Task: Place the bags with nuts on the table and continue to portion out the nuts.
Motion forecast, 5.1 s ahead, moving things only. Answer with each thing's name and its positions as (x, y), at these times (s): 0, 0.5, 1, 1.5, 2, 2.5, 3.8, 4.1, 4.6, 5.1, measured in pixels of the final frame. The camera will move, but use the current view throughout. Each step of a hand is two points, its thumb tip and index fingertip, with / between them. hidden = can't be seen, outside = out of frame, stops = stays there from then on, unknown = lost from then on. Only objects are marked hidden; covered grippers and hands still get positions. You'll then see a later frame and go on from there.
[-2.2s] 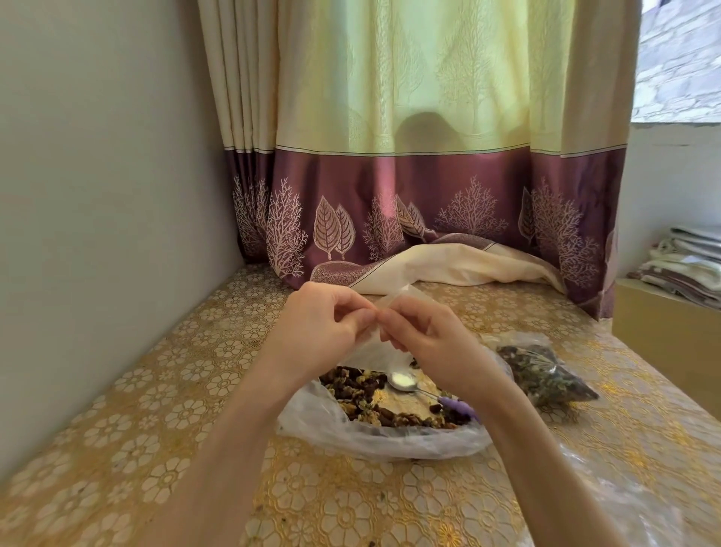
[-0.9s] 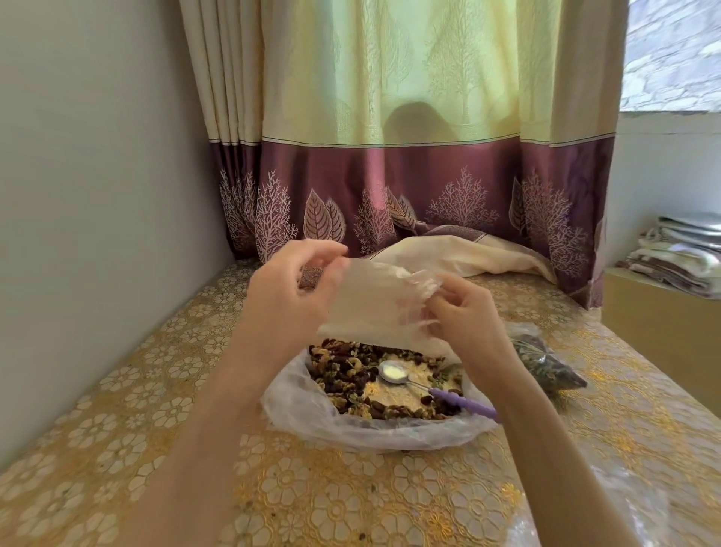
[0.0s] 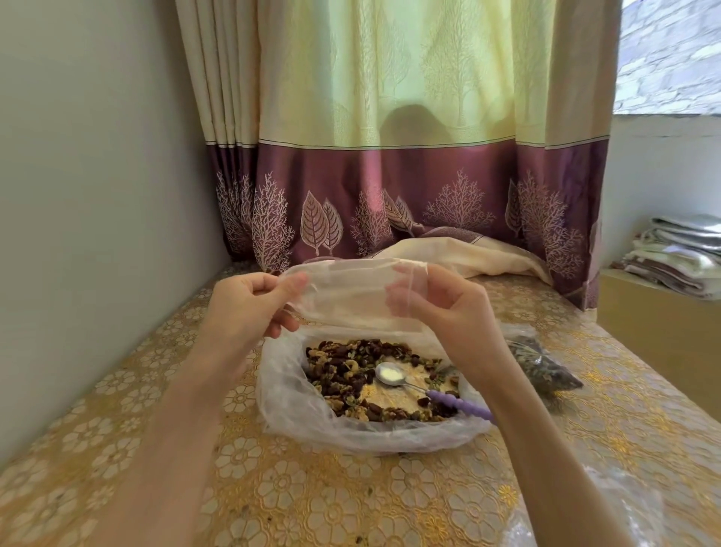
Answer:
small clear zip bag: (356, 293) (347, 299) (354, 327) (357, 334) (274, 377) (281, 391) (280, 394) (280, 394) (258, 402) (265, 406)
metal spoon with purple handle: (430, 394) (430, 394) (430, 394) (430, 394) (430, 394) (432, 391) (412, 342) (389, 336) (327, 344) (423, 334)
left hand: (308, 273)/(301, 293) (262, 266)/(247, 299) (384, 385)/(385, 274) (369, 354)/(367, 310) (284, 383)/(283, 357) (283, 396)/(279, 364) (292, 404)/(279, 363) (291, 400)/(275, 359) (288, 396)/(264, 355) (291, 393)/(265, 360)
right hand: (390, 294)/(386, 279) (384, 308)/(383, 282) (369, 342)/(366, 317) (376, 343)/(381, 340) (431, 357)/(430, 358) (475, 395)/(489, 401) (466, 320)/(452, 332) (451, 298)/(436, 315) (387, 310)/(369, 311) (475, 286)/(460, 305)

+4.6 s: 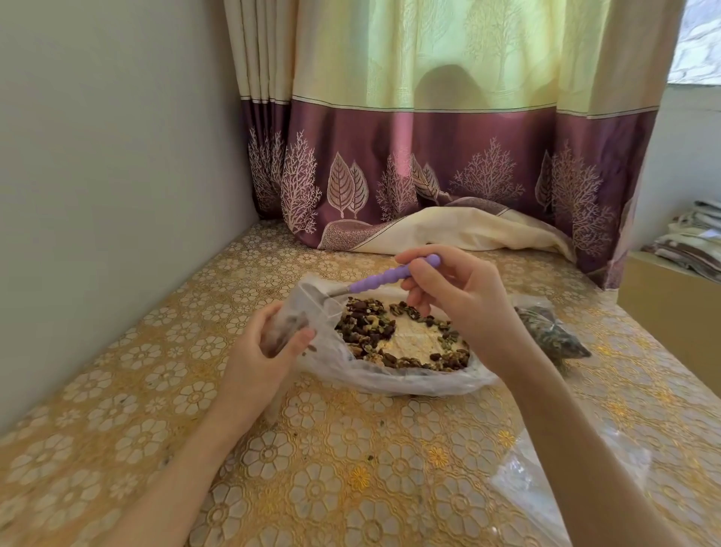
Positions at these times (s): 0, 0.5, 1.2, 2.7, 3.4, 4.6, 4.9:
small clear zip bag: (288, 338) (293, 344) (300, 342) (296, 343) (305, 345) (315, 345) (314, 346)
metal spoon with purple handle: (356, 286) (442, 290) (412, 316) (376, 276) (506, 311) (448, 288) (393, 289)
left hand: (316, 334)/(294, 300) (317, 334)/(294, 306) (318, 338)/(301, 310) (312, 325)/(301, 301) (324, 331)/(310, 304) (334, 342)/(313, 306) (339, 336)/(314, 309)
right hand: (412, 263)/(395, 263) (496, 251)/(479, 267) (456, 289)/(442, 307) (442, 241)/(420, 249) (557, 262)/(536, 278) (516, 250)/(489, 272) (453, 239)/(431, 268)

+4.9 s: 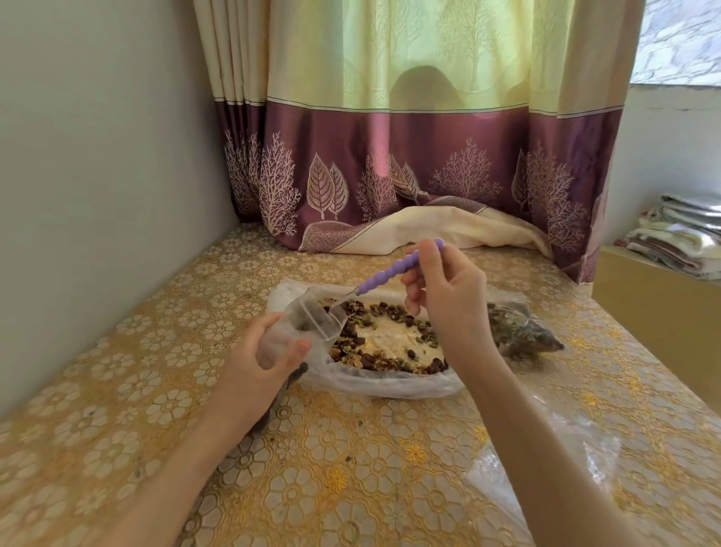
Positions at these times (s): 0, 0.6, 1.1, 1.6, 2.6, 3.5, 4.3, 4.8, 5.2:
metal spoon with purple handle: (363, 289) (398, 270) (478, 307) (465, 332) (423, 283) (414, 260) (439, 323) (422, 333) (429, 309)
left hand: (314, 338)/(291, 312) (295, 333)/(292, 312) (296, 334)/(292, 312) (297, 333)/(292, 312) (319, 339)/(304, 319) (283, 315)/(289, 316) (284, 317)/(290, 325) (291, 326)/(292, 316) (306, 336)/(301, 320)
right hand: (424, 238)/(403, 267) (471, 232)/(443, 251) (537, 255)/(510, 272) (518, 273)/(497, 296) (495, 238)/(464, 266) (498, 221)/(464, 244) (485, 267)/(466, 294) (471, 292)/(453, 313) (488, 276)/(465, 296)

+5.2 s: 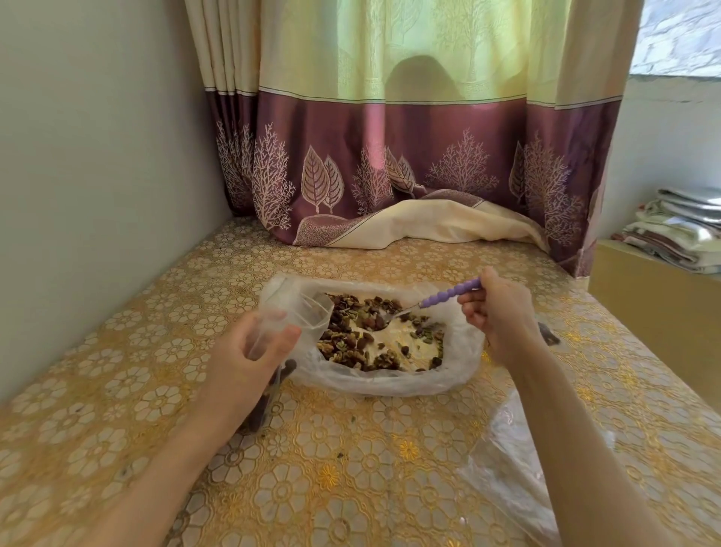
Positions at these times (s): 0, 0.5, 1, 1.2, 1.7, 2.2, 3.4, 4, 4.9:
small clear zip bag: (279, 353) (283, 357) (276, 353) (269, 350) (271, 350) (270, 351) (286, 360) (271, 350) (265, 352)
metal spoon with purple handle: (424, 303) (367, 278) (358, 259) (414, 264) (433, 305) (430, 327) (366, 276) (407, 255) (410, 322)
left hand: (297, 331)/(293, 315) (305, 328)/(299, 316) (289, 315)/(292, 316) (276, 314)/(273, 318) (278, 318)/(276, 314) (282, 312)/(279, 317) (308, 328)/(306, 319) (276, 312)/(285, 314) (269, 311)/(274, 314)
right hand: (484, 270)/(460, 290) (437, 223)/(411, 253) (437, 212)/(408, 235) (493, 224)/(458, 248) (478, 250)/(461, 274) (471, 272)/(458, 298) (435, 221)/(408, 251) (490, 213)/(454, 237) (455, 268)/(439, 293)

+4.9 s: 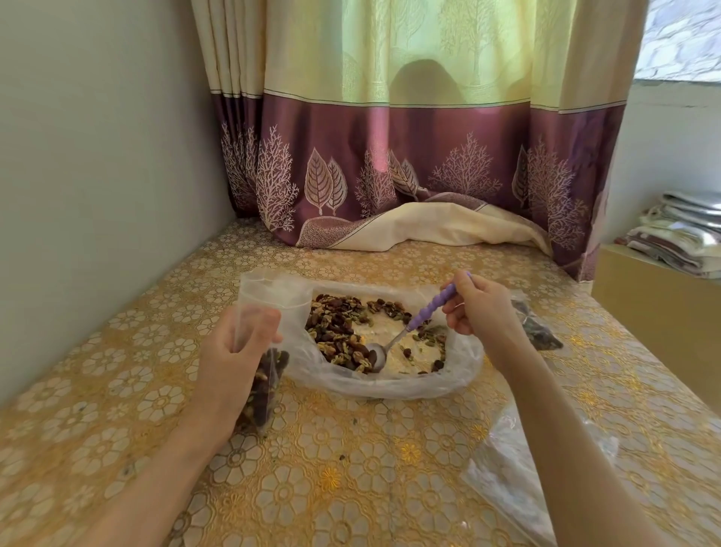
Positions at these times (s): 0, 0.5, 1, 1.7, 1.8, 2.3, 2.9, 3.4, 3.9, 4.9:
small clear zip bag: (268, 353) (274, 355) (284, 360) (278, 360) (279, 359) (256, 348) (262, 353) (274, 360) (279, 360) (264, 355)
metal spoon with purple handle: (412, 325) (412, 329) (421, 282) (344, 270) (352, 263) (422, 311) (384, 326) (403, 313) (365, 281) (404, 290)
left hand: (273, 312)/(278, 316) (291, 314)/(285, 316) (302, 328)/(301, 328) (291, 322)/(293, 321) (289, 320)/(294, 315) (264, 306)/(265, 307) (272, 313)/(272, 312) (299, 323)/(290, 324) (297, 332)/(293, 318) (275, 315)/(274, 309)
right hand: (458, 271)/(442, 296) (460, 287)/(444, 305) (490, 247)/(465, 269) (414, 227)/(386, 241) (426, 222)/(398, 235) (465, 248)/(448, 276) (435, 295)/(418, 308) (459, 292)/(441, 299) (436, 240)/(409, 263) (459, 238)/(437, 269)

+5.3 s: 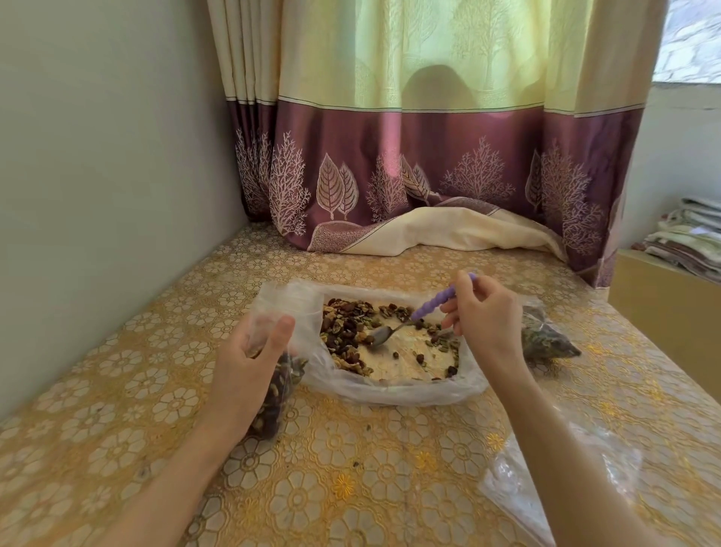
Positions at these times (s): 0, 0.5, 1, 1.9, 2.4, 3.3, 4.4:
metal spoon with purple handle: (416, 317) (390, 321) (413, 302) (348, 272) (427, 305) (402, 313) (346, 279)
right hand: (461, 269)/(443, 295) (436, 300)/(416, 317) (470, 288)/(451, 298) (420, 244)/(398, 251) (478, 265)/(459, 292) (448, 300)/(427, 316) (414, 244)/(393, 248)

